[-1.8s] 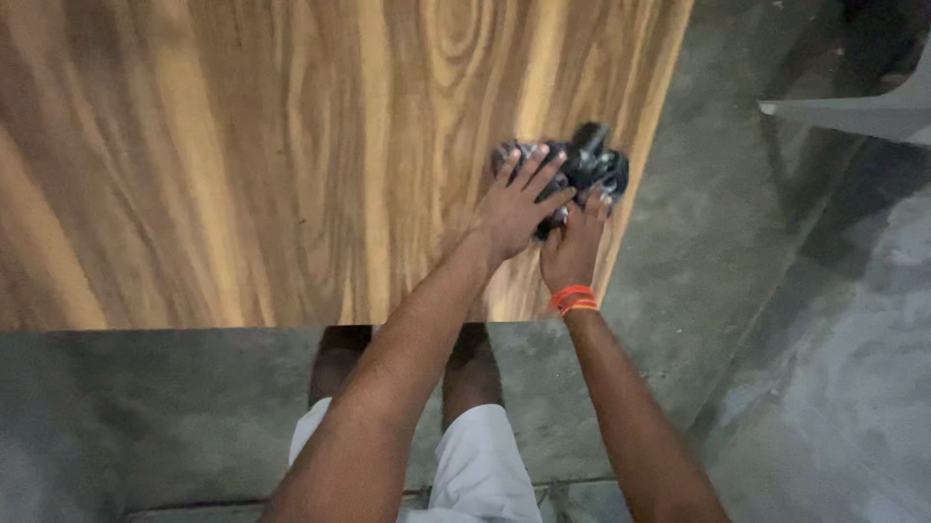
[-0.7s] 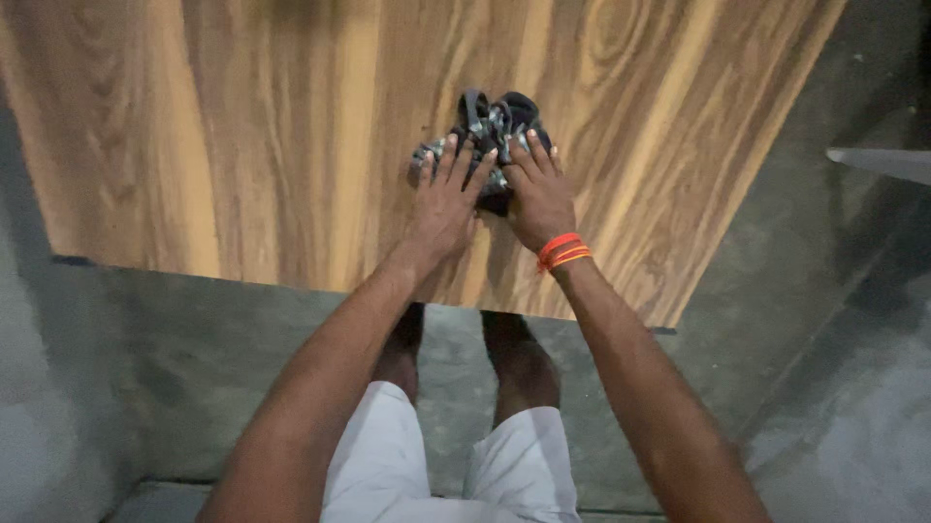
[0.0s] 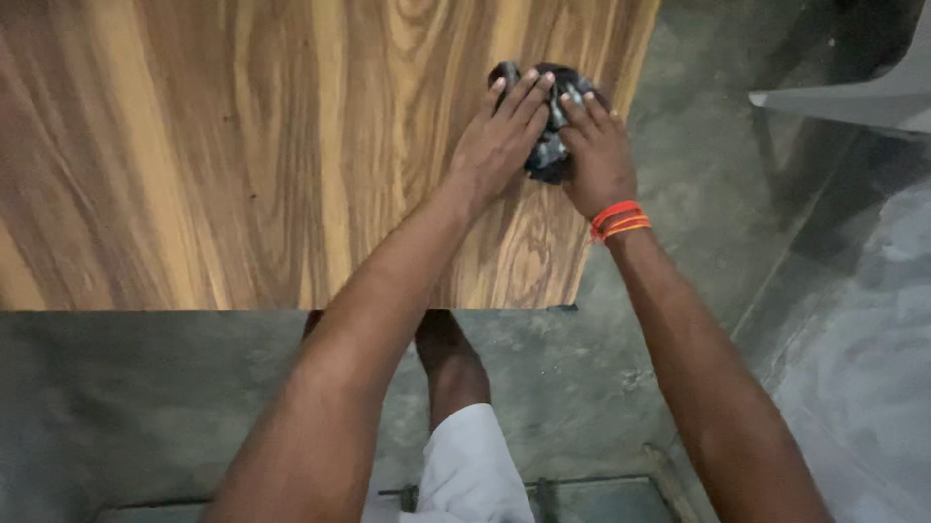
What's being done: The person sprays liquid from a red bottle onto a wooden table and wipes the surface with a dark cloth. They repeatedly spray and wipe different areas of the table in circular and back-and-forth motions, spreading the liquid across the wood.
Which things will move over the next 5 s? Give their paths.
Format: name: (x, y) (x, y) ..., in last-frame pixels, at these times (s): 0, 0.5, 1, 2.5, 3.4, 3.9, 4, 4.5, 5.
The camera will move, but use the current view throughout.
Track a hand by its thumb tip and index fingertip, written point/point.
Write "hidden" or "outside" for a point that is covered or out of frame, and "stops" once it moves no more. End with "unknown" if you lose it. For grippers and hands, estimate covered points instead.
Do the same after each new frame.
dark plaid cloth: (550, 119) (560, 195) (487, 257) (436, 229) (399, 229) (551, 236) (553, 243) (493, 284) (375, 276)
left hand: (532, 135)/(553, 86) (532, 226)/(556, 185) (458, 277)/(482, 248) (411, 252)/(440, 222) (357, 268)/(388, 226) (511, 254)/(549, 224) (521, 265)/(553, 234) (452, 309)/(493, 279) (335, 307)/(368, 272)
right hand: (566, 177)/(561, 136) (560, 243)/(561, 214) (491, 295)/(488, 271) (427, 266)/(439, 248) (417, 272)/(407, 247) (549, 276)/(547, 253) (551, 281)/(550, 262) (486, 315)/(491, 297) (369, 314)/(376, 290)

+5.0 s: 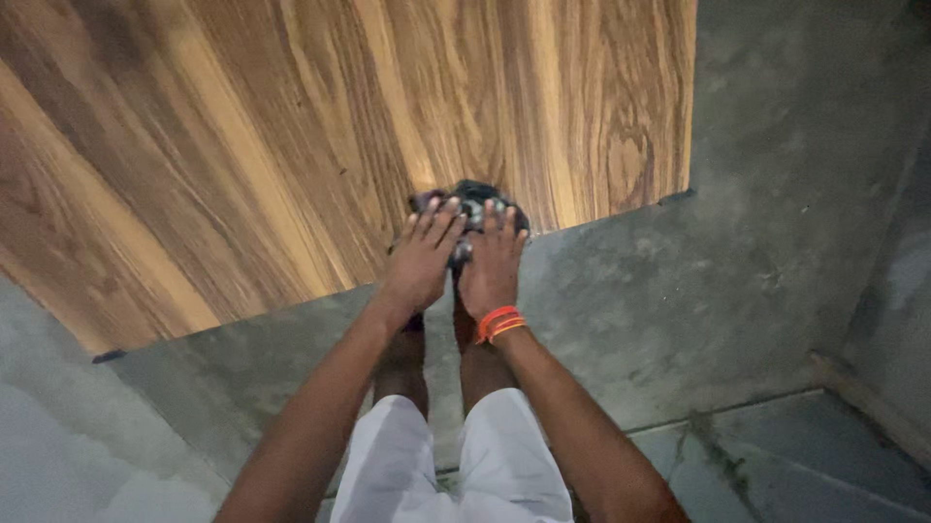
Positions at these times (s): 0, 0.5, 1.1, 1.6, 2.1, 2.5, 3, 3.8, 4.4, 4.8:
dark plaid cloth: (467, 219) (482, 210) (559, 181) (408, 239) (320, 263) (411, 216) (474, 182) (282, 248) (257, 67) (277, 157)
left hand: (438, 260)/(459, 216) (463, 246)/(476, 207) (552, 219)/(566, 178) (388, 283)/(400, 244) (314, 314)/(308, 266) (409, 261)/(405, 213) (469, 235)/(473, 180) (313, 299)/(275, 256) (259, 134)/(254, 71) (277, 214)/(276, 165)
right hand: (472, 258)/(472, 233) (517, 239)/(498, 220) (578, 222)/(573, 200) (425, 281)/(417, 254) (347, 286)/(331, 273) (449, 244)/(431, 220) (495, 228)/(493, 197) (315, 270)/(299, 255) (319, 110)/(292, 81) (328, 178)/(302, 156)

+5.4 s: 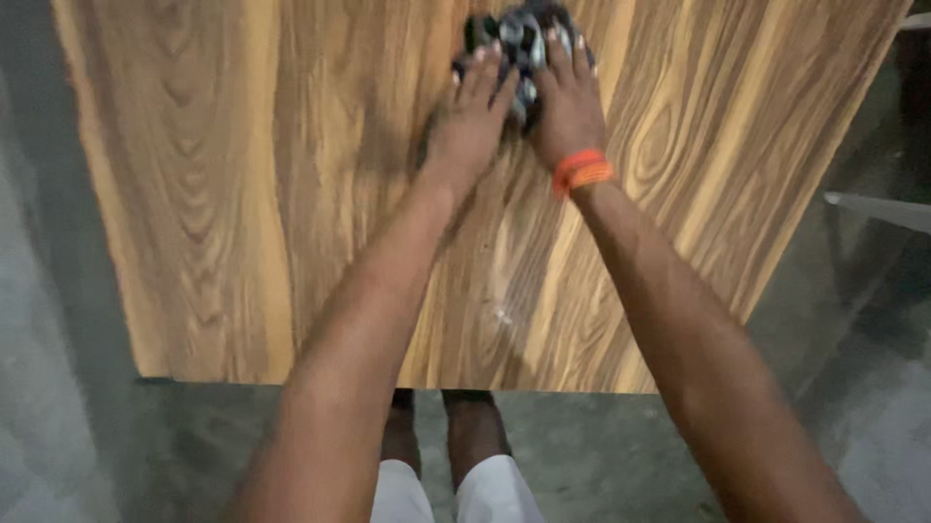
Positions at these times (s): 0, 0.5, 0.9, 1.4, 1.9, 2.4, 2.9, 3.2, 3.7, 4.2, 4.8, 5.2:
dark plaid cloth: (518, 55) (508, 122) (490, 254) (544, 132) (555, 204) (446, 188) (370, 179) (367, 176) (355, 177) (268, 288) (69, 278) outside
red spray bottle with white and green trigger: hidden hidden hidden hidden hidden hidden outside outside (522, 174) (431, 287) (300, 339) (298, 354)
left hand: (489, 116)/(514, 65) (480, 169)/(504, 127) (460, 304)/(485, 261) (525, 179)/(550, 133) (533, 243)/(558, 205) (411, 235)/(438, 189) (338, 219)/(358, 174) (338, 199)/(356, 174) (313, 217)/(326, 179) (223, 283)/(225, 256) (34, 327)/(49, 291) outside
right hand: (538, 113)/(533, 65) (533, 177)/(524, 140) (492, 312)/(503, 272) (569, 183)/(564, 152) (559, 257)/(567, 226) (448, 236)/(464, 193) outside outside (590, 116)/(629, 89) (453, 256)/(454, 220) (237, 250)/(263, 237) (232, 271)/(260, 268)

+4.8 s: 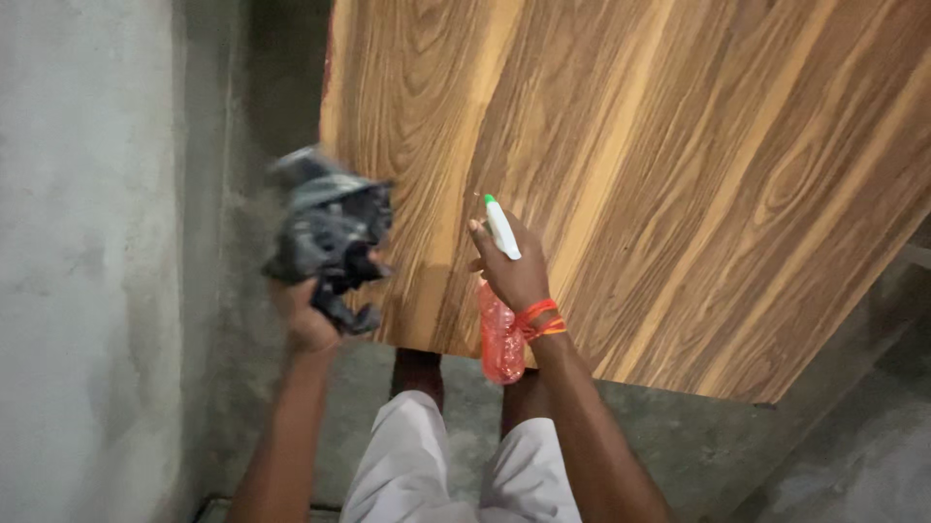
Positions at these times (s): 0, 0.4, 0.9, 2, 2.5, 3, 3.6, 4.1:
dark plaid cloth: (332, 232) (199, 233) (282, 237) (274, 266) (390, 205) (529, 153) (520, 150) (510, 144)
red spray bottle with white and green trigger: (502, 308) (496, 321) (604, 334) (563, 413) (680, 356) (819, 182) (809, 193) (809, 193)
left hand: (306, 270)/(312, 242) (181, 312)/(170, 262) (262, 308)/(252, 271) (266, 311)/(262, 294) (399, 269)/(388, 240) (517, 222)/(525, 181) (464, 209)/(477, 173) (490, 218)/(468, 161)
right hand: (474, 226)/(480, 217) (455, 243)/(466, 243) (626, 253)/(628, 265) (485, 382)/(490, 355) (709, 307)/(720, 299) (879, 160)/outside (772, 228)/(895, 259) (506, 211)/(533, 164)

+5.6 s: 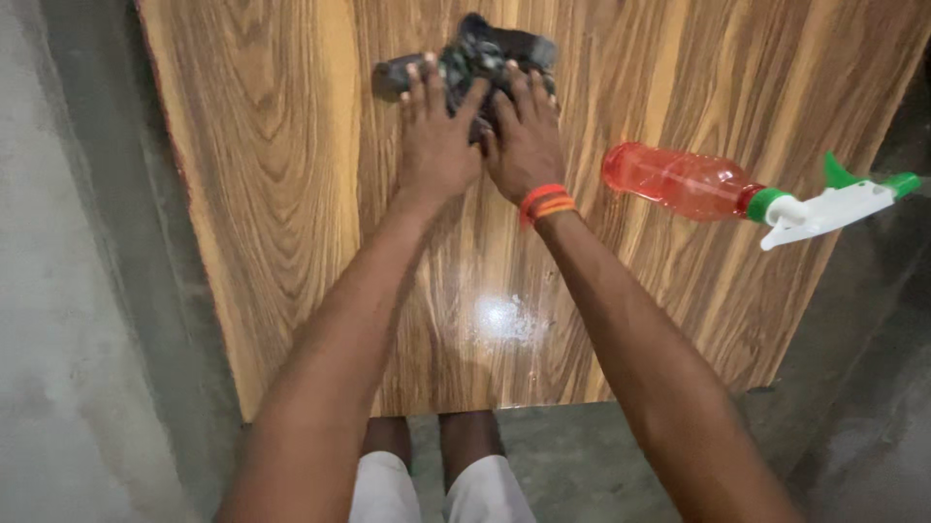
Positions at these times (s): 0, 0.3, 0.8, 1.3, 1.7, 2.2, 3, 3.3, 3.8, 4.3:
dark plaid cloth: (477, 70) (543, 136) (535, 217) (433, 114) (275, 129) (310, 222) (514, 164) (539, 165) (547, 164) (604, 171)
red spray bottle with white and green trigger: (713, 190) (713, 190) (713, 190) (713, 190) (713, 190) (713, 190) (716, 192) (733, 157) (755, 70) (702, 89)
left hand: (477, 146)/(480, 79) (520, 190)/(544, 146) (507, 254)/(532, 212) (407, 180)/(406, 116) (285, 208)/(245, 155) (333, 281)/(276, 223) (502, 216)/(525, 149) (533, 225)/(552, 148) (545, 221)/(565, 140) (572, 229)/(618, 164)
right hand: (486, 136)/(497, 96) (531, 192)/(551, 161) (503, 262)/(537, 227) (423, 171)/(431, 123) (296, 201)/(270, 148) (340, 274)/(310, 236) (626, 197)/(706, 200) (651, 147)/(718, 142) (656, 96)/(753, 96) (579, 229)/(595, 202)

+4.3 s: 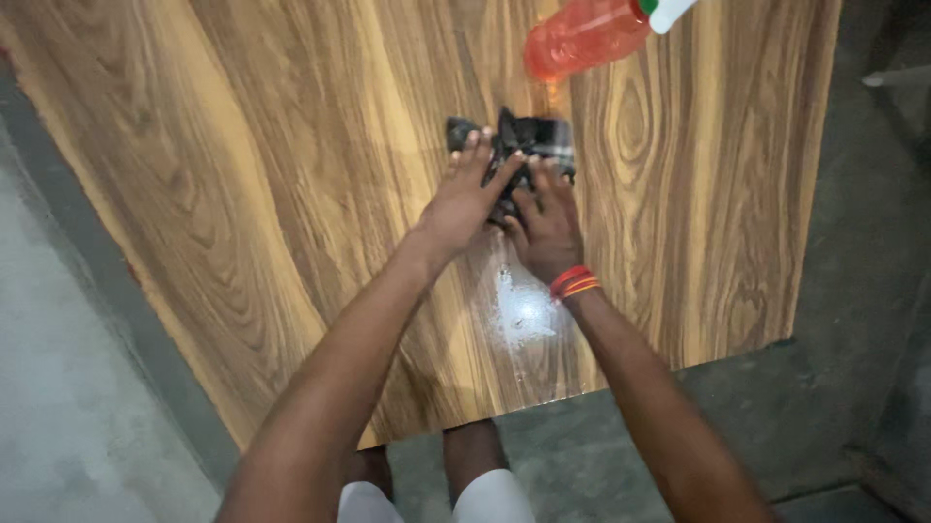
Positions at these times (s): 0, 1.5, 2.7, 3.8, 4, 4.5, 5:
dark plaid cloth: (516, 157) (305, 194) (191, 282) (537, 165) (568, 192) (483, 221) (330, 216)
left hand: (502, 223)/(523, 148) (312, 250)/(300, 195) (243, 325)/(179, 295) (519, 222)/(536, 165) (542, 234)/(565, 186) (457, 275)/(473, 221) (335, 279)/(313, 225)
right hand: (510, 221)/(518, 190) (327, 251)/(318, 192) (230, 319)/(197, 288) (541, 220)/(543, 174) (557, 242)/(569, 202) (475, 267)/(487, 228) (343, 271)/(337, 226)

